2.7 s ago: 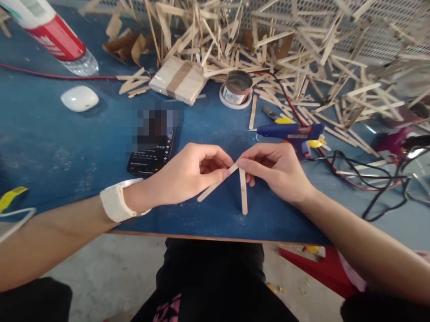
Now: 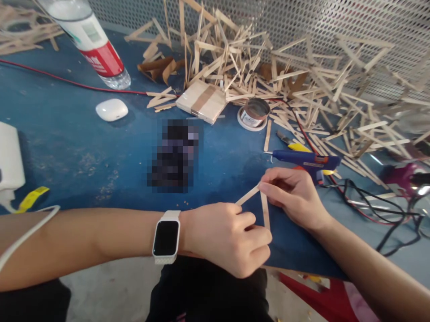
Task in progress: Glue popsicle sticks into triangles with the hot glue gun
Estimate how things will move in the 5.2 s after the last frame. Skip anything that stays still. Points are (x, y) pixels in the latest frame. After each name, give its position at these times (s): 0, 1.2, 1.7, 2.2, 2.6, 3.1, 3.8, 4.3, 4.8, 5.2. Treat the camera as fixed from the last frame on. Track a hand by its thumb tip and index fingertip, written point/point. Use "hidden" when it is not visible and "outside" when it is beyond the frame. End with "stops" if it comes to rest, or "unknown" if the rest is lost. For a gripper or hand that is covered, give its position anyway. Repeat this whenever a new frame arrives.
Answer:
V-shaped pair of glued popsicle sticks: (261, 191) (259, 195) (259, 195) (259, 196) (262, 198) (260, 195) (268, 194) stops
right hand: (254, 189)/(261, 190) (254, 190)/(258, 190) (254, 191)/(256, 190) (255, 188)/(257, 191) (255, 193)/(258, 191) (255, 194)/(260, 192) (263, 190)/(265, 189) (267, 188)/(264, 188) (262, 188)/(264, 189) (260, 189)/(263, 190)

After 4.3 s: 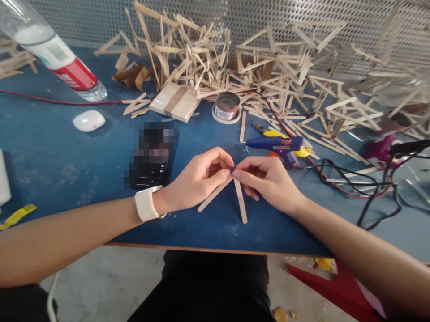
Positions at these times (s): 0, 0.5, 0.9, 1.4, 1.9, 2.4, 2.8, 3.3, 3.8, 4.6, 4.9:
left hand: (234, 172)/(232, 171) (237, 178)/(233, 174) (235, 179)/(232, 175) (207, 160)/(197, 153) (209, 165)/(201, 159) (211, 165)/(204, 161) (233, 171)/(228, 177) (238, 173)/(227, 168) (238, 176)/(231, 174) (237, 178)/(230, 178) (236, 180)/(229, 179)
right hand: (227, 176)/(233, 178) (226, 178)/(234, 179) (226, 179)/(233, 180) (230, 179)/(236, 181) (228, 179)/(235, 181) (228, 180)/(235, 181) (225, 178)/(233, 179) (228, 178)/(234, 173) (226, 180)/(234, 174) (221, 190)/(232, 184) (221, 192)/(232, 184)

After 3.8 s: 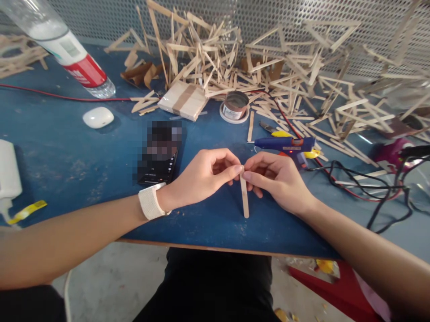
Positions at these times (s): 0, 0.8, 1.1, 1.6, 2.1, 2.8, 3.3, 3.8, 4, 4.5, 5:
V-shaped pair of glued popsicle sticks: (243, 181) (243, 187) (243, 187) (244, 187) (243, 186) (243, 189) (244, 174) (242, 173) (241, 174) (235, 174) (234, 173)
left hand: (249, 174)/(242, 173) (248, 177)/(241, 177) (246, 179)/(239, 177) (248, 178)/(239, 179) (246, 179)/(240, 179) (245, 175)/(240, 179) (222, 162)/(228, 166) (209, 156)/(216, 149) (230, 170)/(239, 165) (232, 170)/(237, 169) (232, 174)/(236, 167)
right hand: (238, 179)/(245, 173) (232, 188)/(242, 182) (232, 190)/(242, 183) (232, 191)/(242, 183) (233, 191)/(242, 183) (233, 190)/(244, 184) (236, 185)/(251, 181) (235, 184)/(250, 181) (237, 183)/(246, 182) (262, 178)/(259, 170) (266, 174)/(258, 173)

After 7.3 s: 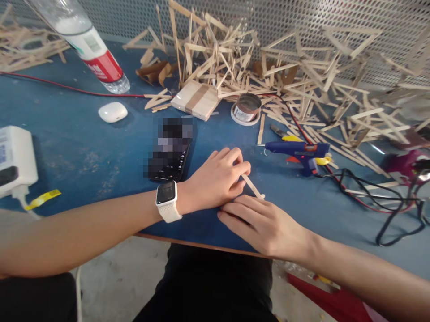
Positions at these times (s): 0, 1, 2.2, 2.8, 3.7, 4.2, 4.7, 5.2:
single popsicle stick: (243, 205) (241, 205) (242, 206) (242, 206) (240, 206) (244, 205) (248, 202) (253, 207)
left hand: (241, 178)/(245, 177) (161, 128)/(164, 117) (169, 131)/(170, 121) (180, 124)/(171, 118) (197, 136)/(182, 116) (207, 133)/(200, 118) (244, 207)/(246, 206) (246, 200)/(253, 206)
right hand: (232, 219)/(221, 217) (228, 225)/(222, 219) (227, 228)/(222, 220) (229, 227)/(223, 219) (236, 212)/(232, 204) (253, 203)/(244, 190) (266, 212)/(259, 192) (270, 212)/(265, 208)

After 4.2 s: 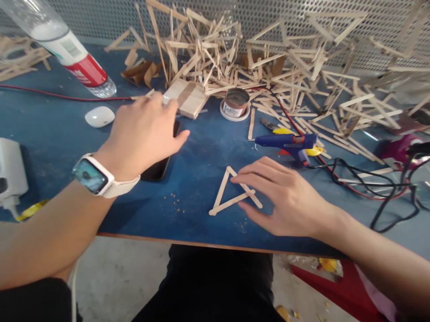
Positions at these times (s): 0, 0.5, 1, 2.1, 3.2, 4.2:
V-shaped pair of glued popsicle sticks: (232, 174) (240, 182) stops
single popsicle stick: (232, 202) (237, 199) (242, 204) (237, 210) stops
left hand: (193, 132)/(186, 117) (235, 205)/(237, 202) (236, 197)/(244, 202) (232, 210)/(234, 216) stops
right hand: (242, 200)/(232, 187) (257, 207)/(249, 188) (260, 207)/(255, 204) (264, 206)/(257, 210) (267, 208)/(264, 214) (266, 207)/(264, 214)

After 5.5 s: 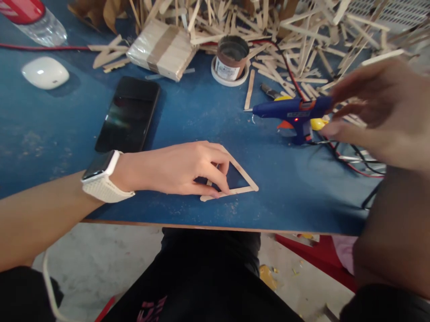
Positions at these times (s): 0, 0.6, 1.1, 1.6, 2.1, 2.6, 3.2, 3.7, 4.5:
single popsicle stick: (229, 193) (223, 202) stops
blue hot glue gun: (295, 112) (295, 118) (303, 157) (253, 192) (252, 190) (250, 190) (252, 193) stops
left hand: (219, 193)/(227, 199) (223, 188)/(229, 192) (213, 178)/(214, 183) (214, 181)/(212, 185) (214, 181)/(212, 186) (214, 181)/(210, 184) stops
right hand: (318, 143)/(303, 125) (282, 139)/(315, 140) (326, 179)/(285, 167) (262, 215)/(256, 195) (247, 212)/(261, 197) (248, 208)/(254, 196) (249, 214)/(257, 195) (247, 210)/(259, 197) (247, 210)/(262, 199)

